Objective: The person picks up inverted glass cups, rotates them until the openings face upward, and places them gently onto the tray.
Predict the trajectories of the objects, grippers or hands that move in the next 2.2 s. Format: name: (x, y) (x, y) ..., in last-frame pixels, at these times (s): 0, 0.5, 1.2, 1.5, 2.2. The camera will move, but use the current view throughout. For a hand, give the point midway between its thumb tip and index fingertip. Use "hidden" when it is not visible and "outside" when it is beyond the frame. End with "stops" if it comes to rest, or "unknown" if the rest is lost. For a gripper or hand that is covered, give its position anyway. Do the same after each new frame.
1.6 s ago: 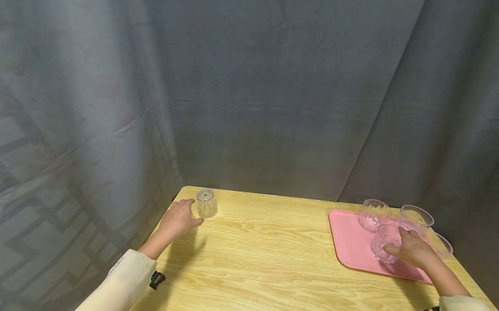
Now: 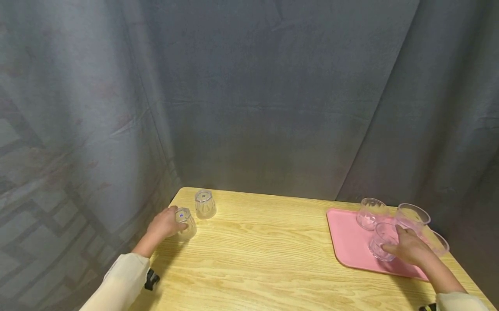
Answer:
right hand: (397, 237) (397, 237) (393, 230) (388, 229) (370, 231)

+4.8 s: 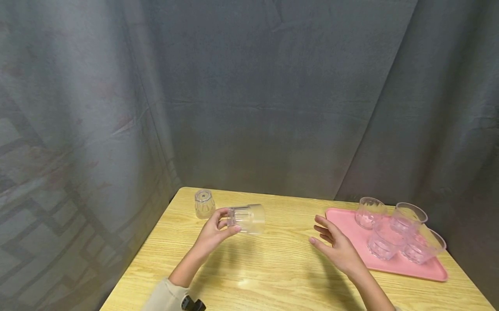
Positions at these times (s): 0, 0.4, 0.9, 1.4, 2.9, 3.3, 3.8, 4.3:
clear faceted glass cup: (246, 219) (251, 219) (259, 221) (266, 223) (286, 224) (291, 224) (299, 221) (310, 218)
left hand: (237, 221) (240, 222) (248, 223) (256, 224) (277, 224) (284, 228) (294, 229) (306, 230)
right hand: (317, 230) (313, 230) (307, 231) (301, 231) (301, 227) (306, 225) (313, 221) (323, 214)

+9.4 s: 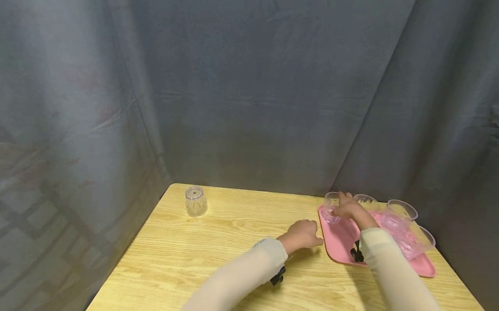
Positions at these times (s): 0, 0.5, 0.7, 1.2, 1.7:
left hand: (322, 242) (306, 236) (300, 232) (282, 224) (263, 217)

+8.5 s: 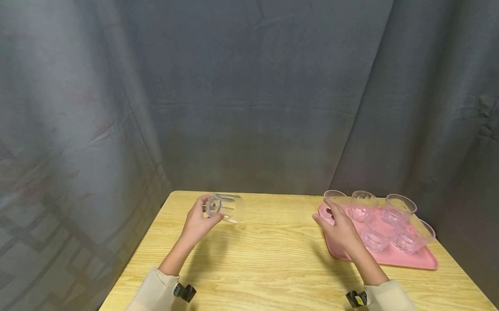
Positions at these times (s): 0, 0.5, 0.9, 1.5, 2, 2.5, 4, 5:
clear faceted glass cup: hidden (239, 209) (247, 209) (257, 212) (266, 213) (272, 213) (296, 210) (325, 210)

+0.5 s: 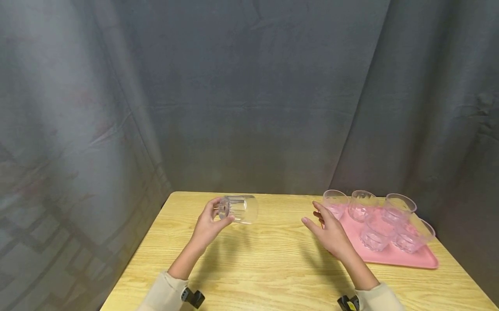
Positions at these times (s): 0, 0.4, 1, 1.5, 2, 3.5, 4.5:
clear faceted glass cup: (239, 209) (246, 209) (256, 212) (265, 213) (271, 213) (295, 210) (324, 209)
left hand: (229, 208) (234, 211) (246, 214) (254, 215) (261, 216) (287, 216) (306, 222)
right hand: (313, 211) (304, 213) (293, 216) (288, 216) (288, 216) (310, 207) (338, 205)

